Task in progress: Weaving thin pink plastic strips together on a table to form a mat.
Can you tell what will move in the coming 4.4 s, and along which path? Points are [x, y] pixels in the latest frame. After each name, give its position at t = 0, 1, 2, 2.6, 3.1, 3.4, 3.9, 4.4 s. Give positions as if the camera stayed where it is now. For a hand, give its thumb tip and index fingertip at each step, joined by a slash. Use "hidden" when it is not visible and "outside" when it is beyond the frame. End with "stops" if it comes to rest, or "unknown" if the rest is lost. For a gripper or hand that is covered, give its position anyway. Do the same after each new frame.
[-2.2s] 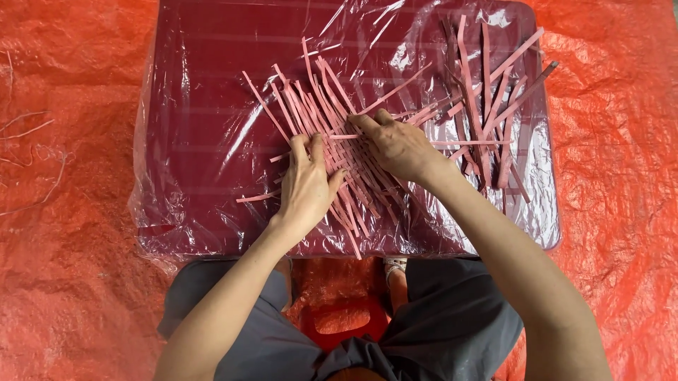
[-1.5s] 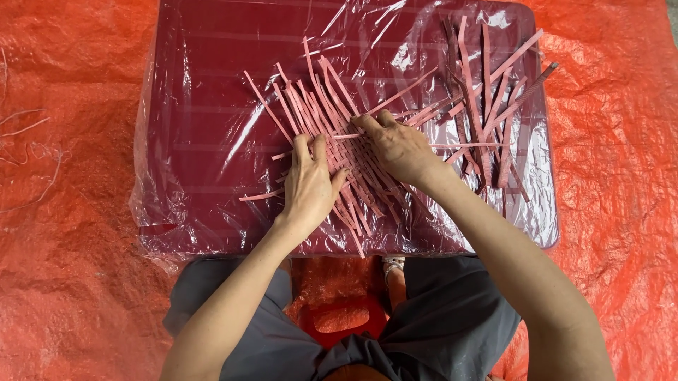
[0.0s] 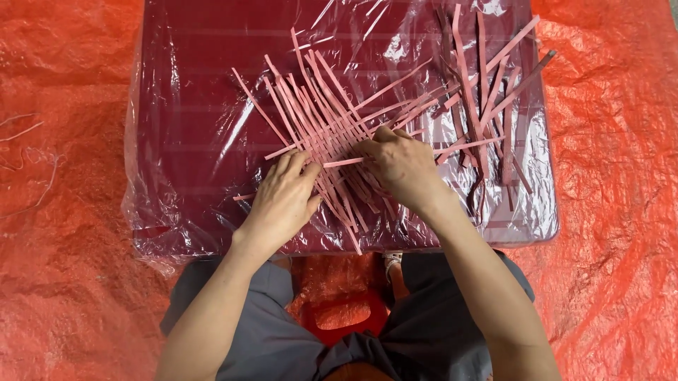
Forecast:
woven pink strip mat: [335, 150] [336, 153] [339, 155] [328, 158] [331, 154] [331, 150] [331, 147] [339, 164]
thin pink plastic strip: [413, 153] [410, 155] [443, 160] [437, 162] [428, 134] [405, 109] [434, 195] [447, 174]
left hand: [315, 200]/[316, 174] [315, 200]/[315, 183] [307, 192]/[305, 172] [288, 189]/[279, 188] [291, 199]/[282, 205] [275, 185]/[270, 185] [292, 156]/[306, 128] [295, 164]/[305, 148]
right hand: [369, 162]/[360, 153] [371, 165]/[360, 157] [405, 166]/[406, 160] [393, 172]/[397, 167] [389, 138]/[393, 131] [381, 110]/[379, 106] [381, 193]/[385, 180] [403, 164]/[405, 154]

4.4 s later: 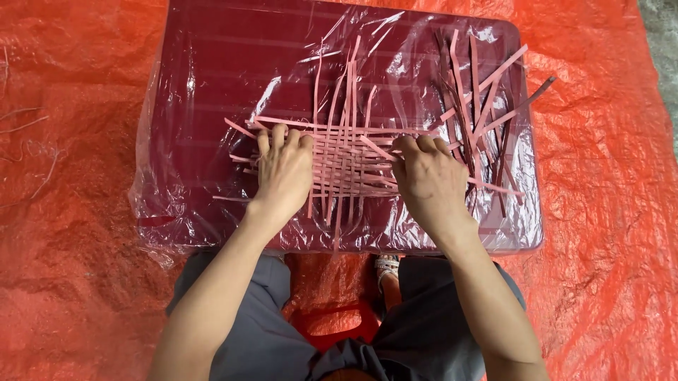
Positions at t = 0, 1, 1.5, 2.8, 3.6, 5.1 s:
thin pink plastic strip: [438, 174] [408, 160] [398, 161] [389, 170] [367, 131] [362, 132]
left hand: [297, 159]/[308, 145] [309, 104]/[315, 80] [308, 115]/[309, 106] [311, 112]/[314, 103] [304, 114]/[314, 102] [303, 118]/[309, 120]
right hand: [398, 163]/[401, 153] [371, 125]/[365, 126] [360, 133]/[357, 129] [348, 130]/[344, 127] [334, 116]/[328, 113] [312, 167]/[329, 132]

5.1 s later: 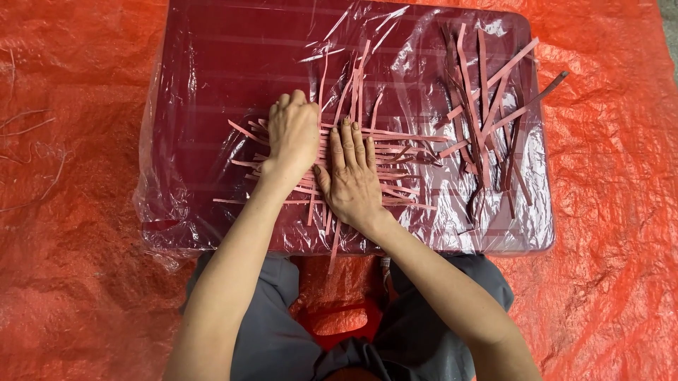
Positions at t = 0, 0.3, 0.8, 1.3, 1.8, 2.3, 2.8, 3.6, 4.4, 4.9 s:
thin pink plastic strip: [366, 131] [360, 131] [363, 135] [359, 133] [352, 133] stops
left hand: [306, 117]/[312, 119] [328, 131]/[326, 123] [279, 115]/[292, 96] [278, 113]/[270, 102] [267, 116]/[264, 110] [307, 151]/[311, 138] [307, 155]/[317, 131] [303, 197]/[316, 134] [302, 203]/[319, 128] [307, 204]/[318, 131]

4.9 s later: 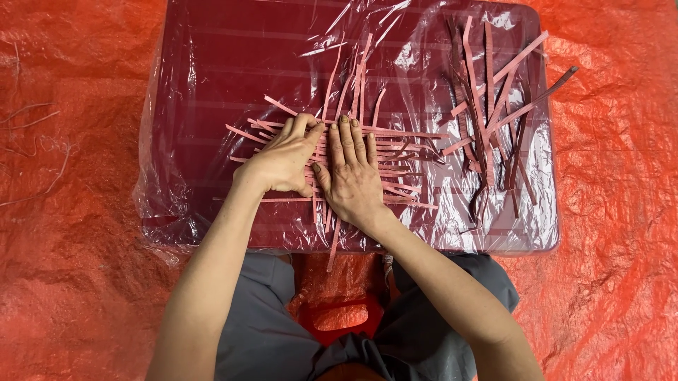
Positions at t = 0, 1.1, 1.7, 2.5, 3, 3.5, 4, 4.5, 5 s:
left hand: [308, 198]/[320, 124] [307, 192]/[319, 128] [307, 185]/[318, 127] [308, 188]/[318, 129] [311, 190]/[320, 127] [312, 187]/[320, 127] [320, 160]/[339, 126] [344, 109]/[360, 100] [331, 156]/[340, 119]
right hand: [313, 164]/[331, 127] [313, 166]/[332, 127] [312, 167]/[331, 128] [315, 167]/[331, 127] [315, 168]/[331, 127] [316, 168]/[332, 126] [318, 171]/[332, 128] [318, 167]/[333, 129] [327, 176]/[339, 127]

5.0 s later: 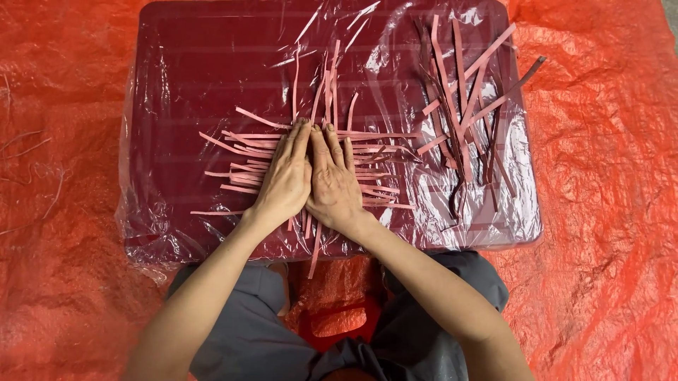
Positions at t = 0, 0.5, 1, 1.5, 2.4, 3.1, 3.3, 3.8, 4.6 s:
left hand: [303, 163]/[308, 126] [332, 177]/[325, 144] [336, 181]/[330, 144] stops
right hand: [301, 183]/[309, 135] [358, 110]/[347, 70] [316, 109]/[312, 107] [325, 86]/[336, 100] [317, 104]/[323, 105] [318, 112]/[324, 98] [316, 113]/[322, 102] [324, 109]/[320, 95] [314, 89]/[323, 97]

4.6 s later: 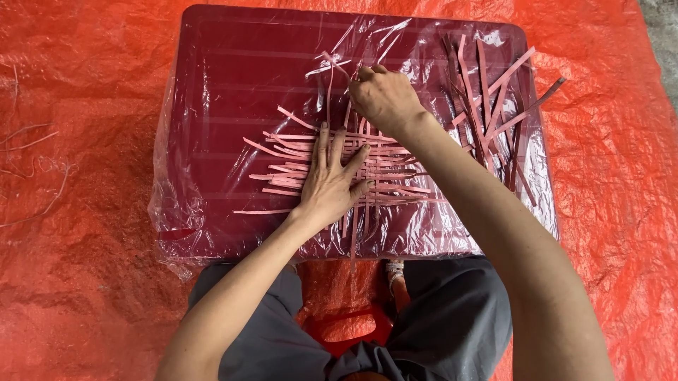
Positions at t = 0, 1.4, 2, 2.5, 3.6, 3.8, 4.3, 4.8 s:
thin pink plastic strip: [360, 137] [360, 137] [360, 137] [360, 137] [354, 127] [355, 126] [353, 122] [350, 115]
right hand: [355, 95]/[364, 103] [353, 99]/[369, 84] [375, 125]/[367, 107] [368, 140]/[358, 111] [361, 105]/[355, 109] [364, 106]/[354, 107] [357, 104]/[356, 111] [403, 73]/[376, 111]

